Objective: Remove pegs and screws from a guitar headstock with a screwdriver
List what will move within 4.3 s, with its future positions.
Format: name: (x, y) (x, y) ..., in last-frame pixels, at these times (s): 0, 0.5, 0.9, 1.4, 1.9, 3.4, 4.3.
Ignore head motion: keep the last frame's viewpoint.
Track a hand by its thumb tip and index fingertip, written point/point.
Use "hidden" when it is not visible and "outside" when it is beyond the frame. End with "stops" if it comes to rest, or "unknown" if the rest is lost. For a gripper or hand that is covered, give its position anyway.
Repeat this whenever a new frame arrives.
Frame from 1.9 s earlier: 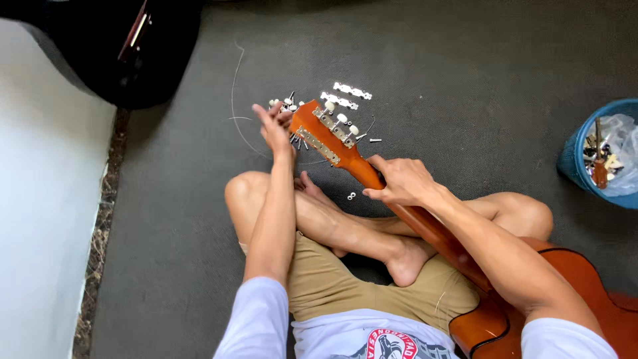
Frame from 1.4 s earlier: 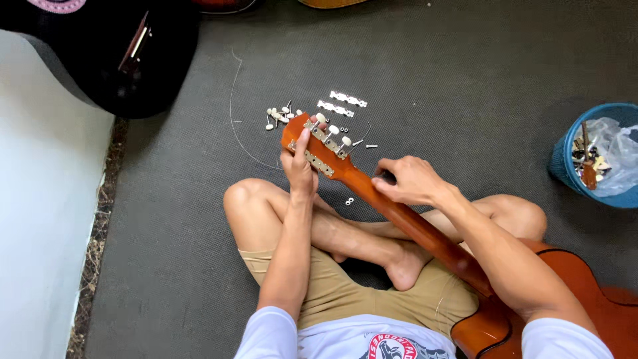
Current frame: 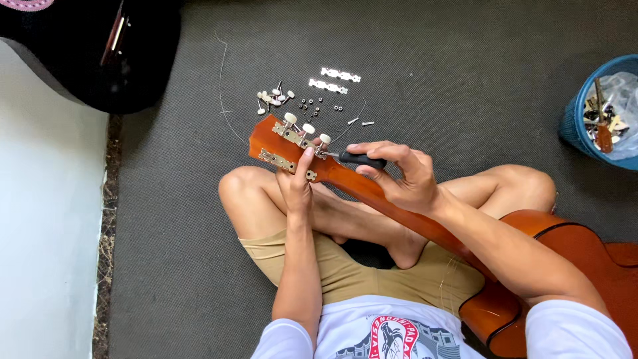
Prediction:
left hand: (313, 148)/(304, 136) (312, 143)/(302, 137) (324, 131)/(311, 127) (341, 147)/(311, 134) (336, 152)/(306, 139) stops
right hand: (359, 168)/(369, 156) (353, 171)/(364, 159) (351, 158)/(354, 148) (360, 174)/(366, 167) (355, 165)/(358, 157) (368, 161)/(369, 158) (363, 171)/(367, 163)

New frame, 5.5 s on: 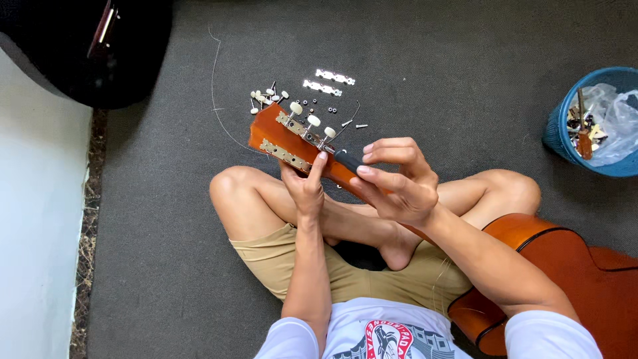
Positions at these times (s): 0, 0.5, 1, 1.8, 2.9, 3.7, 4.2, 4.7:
black-handled screwdriver: (349, 162) (350, 160) (356, 152) (341, 154) (325, 147) stops
left hand: (327, 153)/(297, 140) (326, 154)/(296, 140) (285, 152)/(290, 133) (313, 155)/(314, 145) (321, 159)/(319, 150) stops
right hand: (354, 176)/(359, 171) (355, 174)/(363, 168) (357, 166)/(362, 163) (349, 167)/(351, 162) (333, 159)/(335, 155) stops

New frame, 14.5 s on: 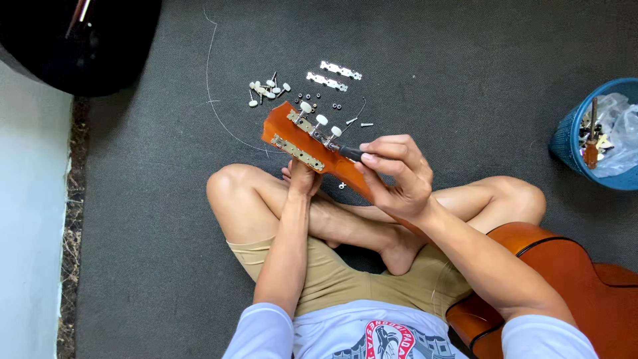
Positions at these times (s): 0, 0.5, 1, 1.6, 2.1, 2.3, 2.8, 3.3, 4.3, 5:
orange acoustic guitar: (480, 269) (481, 270) (480, 270) (480, 270) (473, 271) (472, 272) (467, 268) (467, 266) (472, 276) (471, 263)
black-handled screwdriver: (352, 154) (352, 155) (353, 153) (350, 155) (347, 151) (346, 155) (347, 159) (347, 162) (355, 156) (407, 123)
small dark tuner gear: hidden hidden hidden hidden hidden hidden hidden hidden (326, 144) (384, 142)
left hand: (319, 155)/(317, 142) (322, 155)/(319, 140) (322, 154)/(319, 140) (319, 156)/(318, 145) (318, 147)/(315, 143) (304, 155)/(309, 155) (285, 138)/(283, 135) (275, 136)/(275, 132) (330, 147)/(289, 146) (300, 149)/(310, 148)
right hand: (358, 161)/(361, 160) (355, 164)/(363, 162) (357, 161)/(359, 161) (357, 163)/(358, 162) (356, 160)/(355, 158) (353, 163)/(351, 162) (356, 163)/(354, 162) (357, 166)/(355, 163) (357, 162)/(358, 157) (397, 124)/(396, 120)

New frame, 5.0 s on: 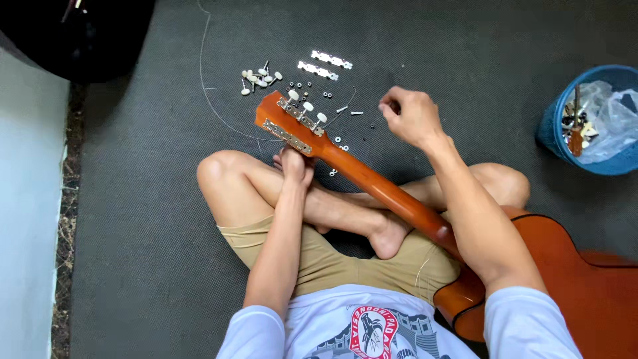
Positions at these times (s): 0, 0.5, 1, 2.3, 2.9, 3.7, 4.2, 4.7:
orange acoustic guitar: (461, 249) (461, 249) (459, 246) (454, 234) (448, 235) (449, 237) (454, 240) (448, 245)
black-handled screwdriver: (395, 107) (374, 132) (377, 129) (372, 115) (350, 92) (383, 112) (354, 119) (332, 105)
small dark tuner gear: (372, 126) (366, 137) hidden hidden (333, 90) (322, 87) stops
left hand: (293, 138)/(304, 137) (346, 120)/(344, 121) (342, 122)/(343, 127) (317, 115)/(331, 120) (283, 118)/(300, 115) (255, 111)/(275, 96) (300, 107)/(292, 101) (303, 107)/(295, 100)
right hand: (384, 107)/(384, 104) (368, 139)/(371, 135) (369, 128)/(370, 128) (364, 118)/(364, 116) (342, 96)/(342, 94) (373, 83)/(366, 78) (352, 98)/(347, 90) (329, 109)/(331, 95)

